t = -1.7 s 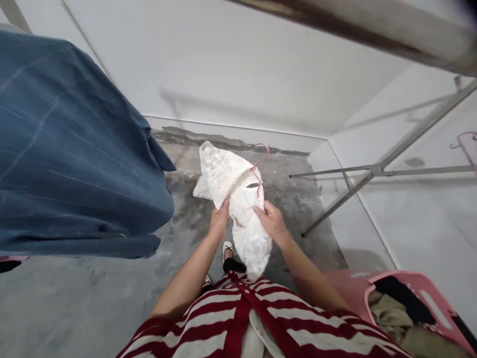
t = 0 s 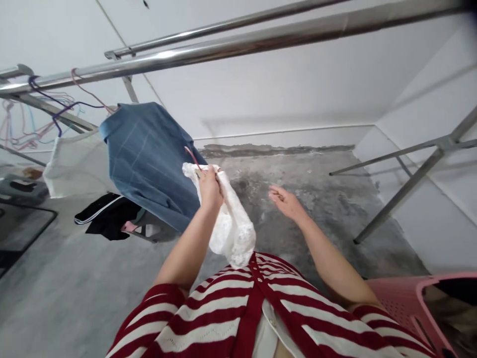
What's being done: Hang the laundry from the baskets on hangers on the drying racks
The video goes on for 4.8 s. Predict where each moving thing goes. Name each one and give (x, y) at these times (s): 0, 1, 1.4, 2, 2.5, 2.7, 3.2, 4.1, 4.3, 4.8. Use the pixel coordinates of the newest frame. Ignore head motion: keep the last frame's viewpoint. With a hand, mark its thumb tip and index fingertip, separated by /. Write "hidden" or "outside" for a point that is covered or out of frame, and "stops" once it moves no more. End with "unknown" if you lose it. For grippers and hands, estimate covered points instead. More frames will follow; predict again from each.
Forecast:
white lace top: (227, 221) (270, 213) (247, 215) (244, 214) (262, 214) (259, 213) (245, 214) (243, 223) (264, 233) (224, 176)
dark pink hanger: (198, 167) (249, 176) (215, 179) (215, 183) (272, 169) (283, 166) (296, 178) (257, 186) (247, 177) (199, 88)
left hand: (214, 164)/(218, 172) (218, 190)/(219, 187) (187, 196)/(190, 193) (194, 199)/(197, 198) (196, 206)/(198, 196) (179, 198)/(183, 198) (168, 188)/(168, 188) (219, 194)/(220, 194) (209, 185)/(212, 184) (194, 249)/(199, 247)
right hand: (264, 198)/(261, 188) (292, 199)/(285, 178) (334, 184)/(330, 181) (299, 197)/(295, 195) (306, 191)/(303, 190) (317, 196)/(315, 194) (315, 211)/(313, 207) (300, 226)/(295, 226) (285, 240)/(281, 232) (187, 168)/(199, 168)

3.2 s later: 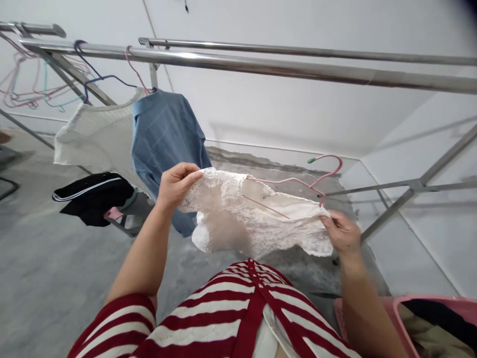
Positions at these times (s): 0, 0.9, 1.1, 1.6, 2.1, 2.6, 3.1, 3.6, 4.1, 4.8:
white lace top: (250, 217) (247, 224) (267, 237) (237, 176) (209, 186) (213, 170) stops
dark pink hanger: (309, 188) (271, 189) (265, 180) (245, 94) (209, 97) stops
khaki shirt: (436, 338) (436, 338) (436, 338) (436, 338) (436, 338) (436, 338) (436, 338) outside outside (469, 245)
left hand: (202, 173)/(199, 174) (247, 187)/(245, 188) (238, 178)/(239, 178) (200, 241)/(201, 241) (173, 255)/(177, 253) (199, 258)/(201, 258) (270, 270)/(265, 269) (341, 284)/(326, 278) (348, 275)/(331, 269) (357, 224)/(345, 222)
right hand: (323, 219)/(321, 216) (316, 227)/(308, 228) (308, 235)/(298, 231) (231, 157)/(238, 160) (188, 129)/(197, 138) (223, 249)/(221, 246) (306, 283)/(302, 278) outside outside (467, 240)/(439, 229)

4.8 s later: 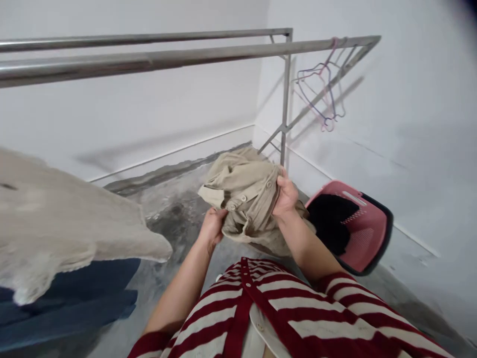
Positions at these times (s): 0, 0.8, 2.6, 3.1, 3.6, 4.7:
khaki shirt: (247, 199) (206, 218) hidden (221, 228) (208, 215) (225, 203)
purple hanger: (320, 87) (320, 87) (321, 79) (342, 119) (322, 173) (255, 202)
left hand: (232, 202)/(233, 199) (181, 202)/(187, 190) unknown
right hand: (277, 175)/(269, 173) (231, 192)/(221, 187) (334, 91)/(327, 95) (344, 149)/(339, 150) (319, 186)/(311, 177) (249, 202)/(246, 211)

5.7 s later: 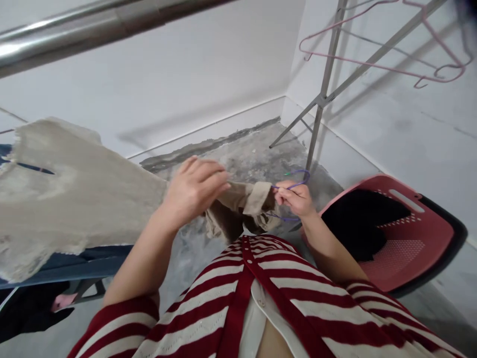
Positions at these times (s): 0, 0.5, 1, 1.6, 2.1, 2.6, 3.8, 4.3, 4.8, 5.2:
khaki shirt: (238, 207) (224, 206) (219, 209) (231, 215) (226, 213) (230, 210) (247, 205) (258, 193) (237, 198) (197, 174)
purple hanger: (282, 194) (249, 186) (215, 183) (229, 188) (223, 185) (221, 187) (228, 190) (246, 160) (190, 182) (9, 125)
left hand: (223, 186)/(223, 180) (211, 188)/(209, 186) (182, 192)/(180, 190) (200, 207)/(201, 198) (192, 205)/(193, 195) (197, 208)/(197, 197) (199, 204)/(202, 195) (154, 213)/(161, 209) (170, 219)/(172, 214) (180, 250)/(185, 248)
right hand: (279, 191)/(278, 202) (270, 194)/(267, 187) (261, 187)/(261, 187) (276, 180)/(278, 178) (272, 182)/(272, 180) (276, 181)/(276, 180) (273, 188)/(270, 191) (276, 176)/(272, 177) (211, 199)/(218, 198) (79, 187)/(101, 178)

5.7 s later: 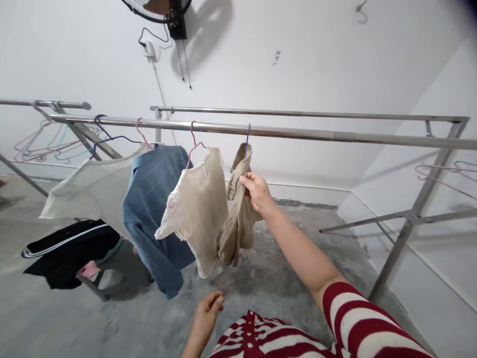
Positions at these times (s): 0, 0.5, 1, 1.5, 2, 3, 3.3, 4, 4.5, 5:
navy collared shirt: outside outside outside outside outside outside (399, 265) (316, 238) (354, 260) (381, 262)
left hand: (225, 296)/(224, 297) (266, 292)/(261, 291) (354, 317)/(336, 309) (372, 329)/(347, 319) (367, 310)/(350, 304) (434, 273)/(414, 267) (339, 228)/(330, 229) unknown
right hand: (238, 177)/(242, 181) (310, 271)/(307, 263) outside unknown

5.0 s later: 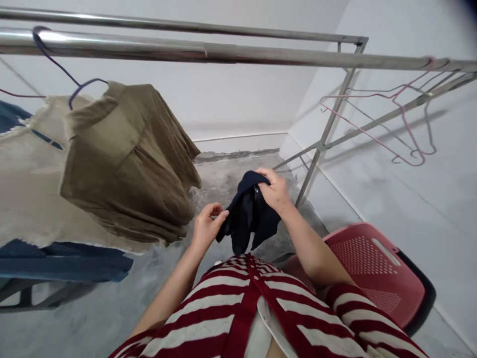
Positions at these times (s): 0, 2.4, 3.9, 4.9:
navy collared shirt: (250, 209) (239, 208) (223, 217) (255, 209)
light pink hanger: (376, 121) (268, 225) (286, 197) (262, 184)
left hand: (230, 211)/(225, 205) (251, 192)/(249, 184) (230, 191)/(216, 190) (215, 188)/(217, 186)
right hand: (260, 182)/(253, 173) (269, 205)/(265, 205) (252, 208)/(251, 201) (300, 203)/(294, 206)

